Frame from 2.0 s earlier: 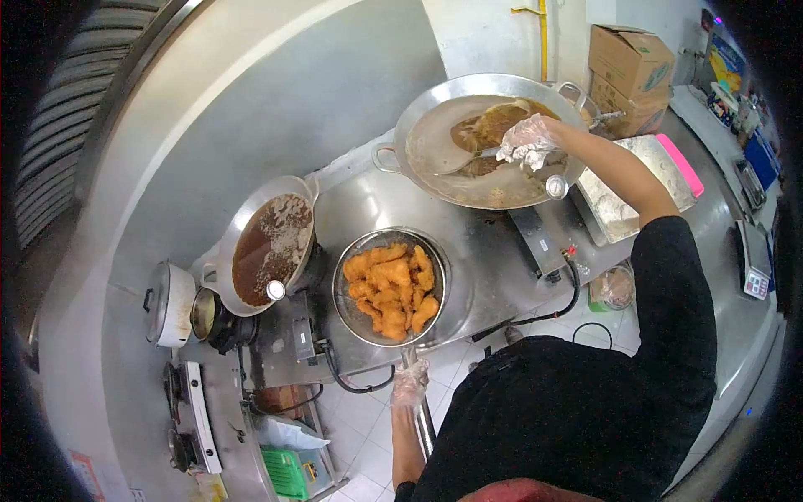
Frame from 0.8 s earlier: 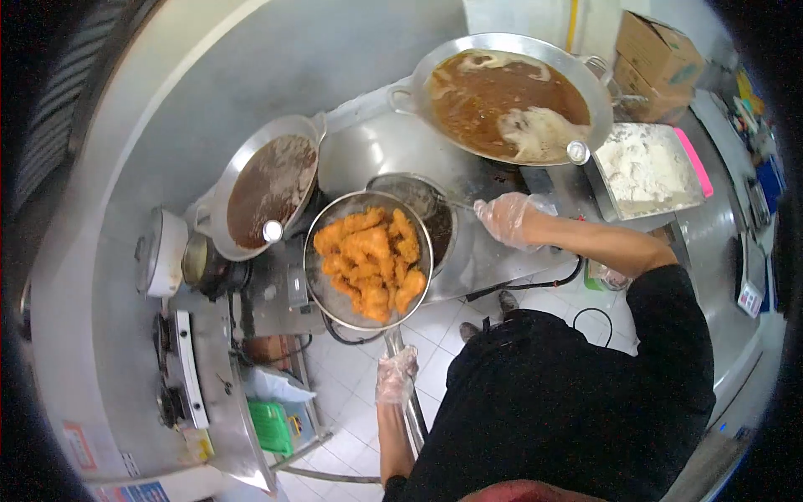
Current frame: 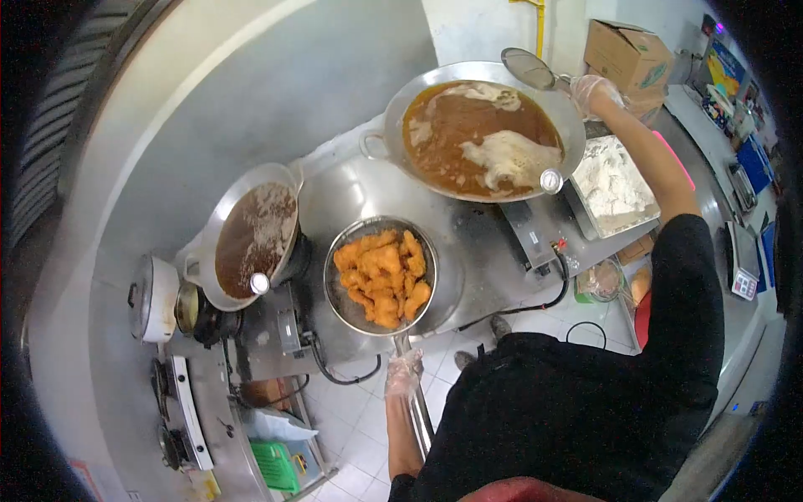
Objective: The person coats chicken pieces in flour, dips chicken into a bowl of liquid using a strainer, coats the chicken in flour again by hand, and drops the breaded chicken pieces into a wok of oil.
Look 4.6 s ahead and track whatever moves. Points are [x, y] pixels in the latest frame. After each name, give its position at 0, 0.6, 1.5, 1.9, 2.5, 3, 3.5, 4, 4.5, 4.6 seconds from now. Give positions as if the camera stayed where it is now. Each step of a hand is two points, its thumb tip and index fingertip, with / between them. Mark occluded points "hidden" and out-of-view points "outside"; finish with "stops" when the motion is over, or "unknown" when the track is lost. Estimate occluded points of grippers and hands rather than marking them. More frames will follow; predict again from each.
small mesh skimmer: [529, 69] [452, 111] [545, 106] [531, 161] [461, 163] [421, 232] hidden hidden hidden hidden
left hand: [417, 351]/[413, 355] [418, 349]/[413, 355] [421, 350]/[414, 356] [421, 349]/[414, 356] [423, 357]/[417, 364] [415, 364]/[409, 371] [399, 356]/[395, 362] [486, 313]/[477, 318] [561, 267]/[567, 268] [563, 266]/[569, 267]
right hand: [578, 92]/[580, 90] [505, 136]/[505, 133] [590, 126]/[587, 117] [578, 158]/[569, 155] [540, 166]/[548, 171] [478, 258]/[477, 249] [479, 282]/[481, 278] [618, 304]/[615, 301] [631, 312]/[630, 300] [634, 304]/[632, 292]

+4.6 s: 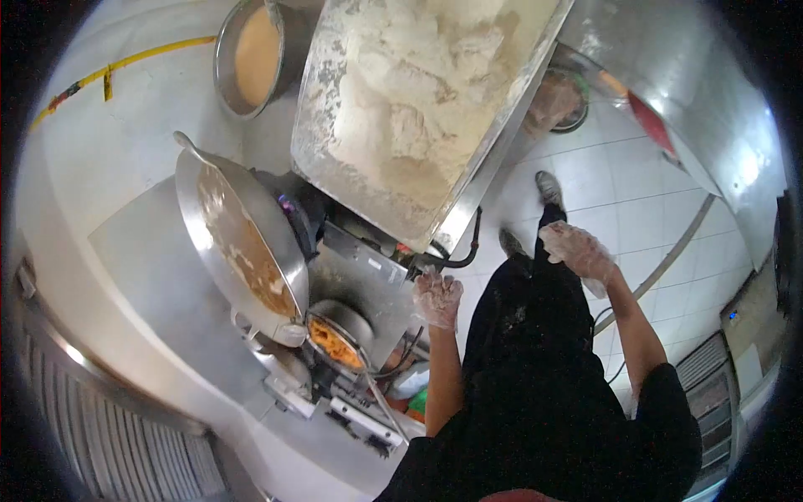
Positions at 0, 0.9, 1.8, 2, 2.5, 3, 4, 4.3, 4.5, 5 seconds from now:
flour-coated chicken piece: hidden hidden [349, 70] [355, 98] [416, 43] outside [234, 254] hidden hidden hidden
left hand: [419, 279]/[428, 272] [356, 290]/[364, 280] [385, 117]/[363, 108] [399, 103]/[374, 89] [409, 143]/[407, 134] [445, 149]/[432, 143] [444, 136]/[435, 131] [451, 123]/[437, 121] [440, 93]/[430, 102] [432, 88]/[428, 87]
right hand: [553, 257]/[546, 237] [415, 28]/[401, 16] [349, 52]/[332, 62] [350, 81]/[338, 84] [434, 35]/[421, 23] outside [167, 228]/[174, 215] outside [431, 24]/[418, 20] [409, 30]/[398, 29]

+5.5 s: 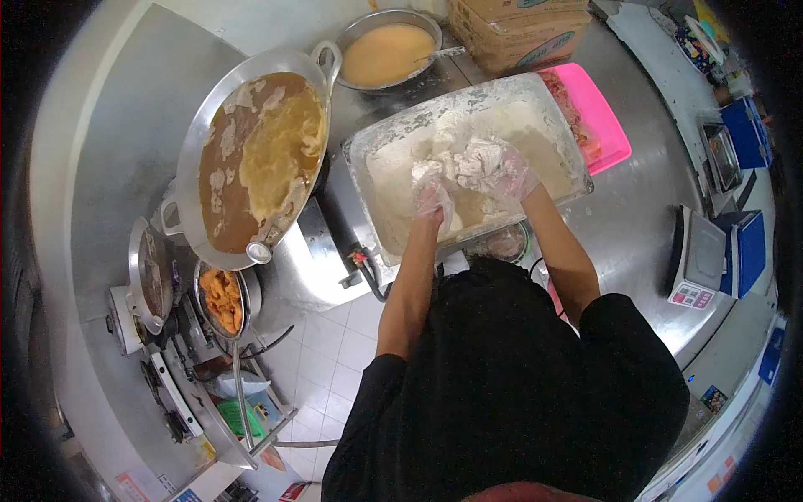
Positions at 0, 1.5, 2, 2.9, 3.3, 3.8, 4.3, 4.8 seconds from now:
flour-coated chicken piece: [477, 164] [450, 156] [464, 103] hidden hidden hidden hidden hidden
flour-coated chicken piece: hidden hidden hidden hidden hidden hidden [444, 169] [461, 159]
left hand: [434, 173]/[437, 163] [435, 181]/[432, 170] [441, 207]/[438, 201] [446, 215]/[440, 208] [457, 200]/[447, 191] [443, 221]/[443, 211] [441, 201]/[440, 195] [430, 210]/[426, 204]
right hand: [479, 159]/[466, 149] [451, 148]/[442, 146] [470, 97]/[468, 77] [293, 109]/[288, 98] [508, 152]/[501, 143] [477, 172]/[466, 168] [463, 181]/[453, 170] [480, 160]/[477, 144]

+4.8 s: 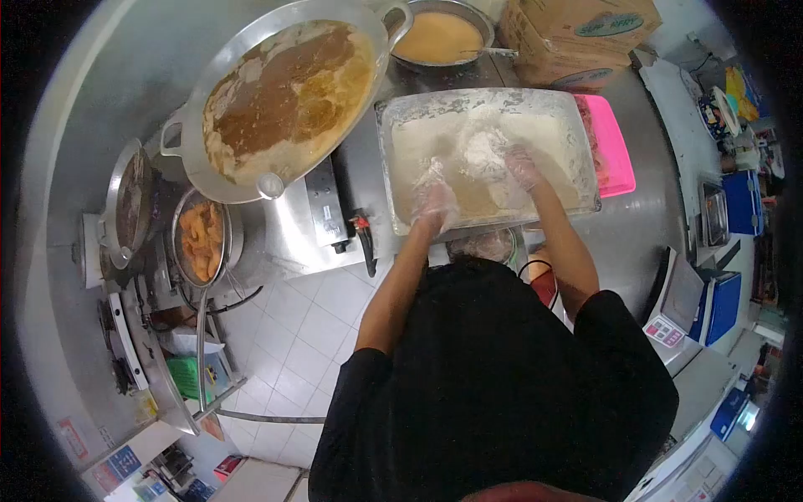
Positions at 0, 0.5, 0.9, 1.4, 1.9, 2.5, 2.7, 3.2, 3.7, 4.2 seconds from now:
flour-coated chicken piece: [486, 152] [513, 139] [531, 114] [321, 52] [333, 83] stops
flour-coated chicken piece: hidden hidden hidden hidden hidden hidden hidden [527, 150] [479, 156] [518, 169]
left hand: [444, 192]/[439, 186] [448, 208]/[453, 190] [450, 203]/[453, 191] [457, 201]/[458, 192] [473, 199]/[468, 194] [517, 198]/[507, 195] [510, 200]/[505, 192] [485, 168]/[488, 169] [494, 186]/[494, 177] [465, 188]/[465, 182]
right hand: [505, 156]/[505, 141] [519, 141]/[526, 125] [542, 106]/[537, 94] [315, 47]/[317, 44] [376, 41]/[369, 27] [520, 194]/[518, 189] [521, 174]/[516, 169] [532, 153]/[530, 139] [490, 166]/[490, 152] [520, 164]/[527, 149]

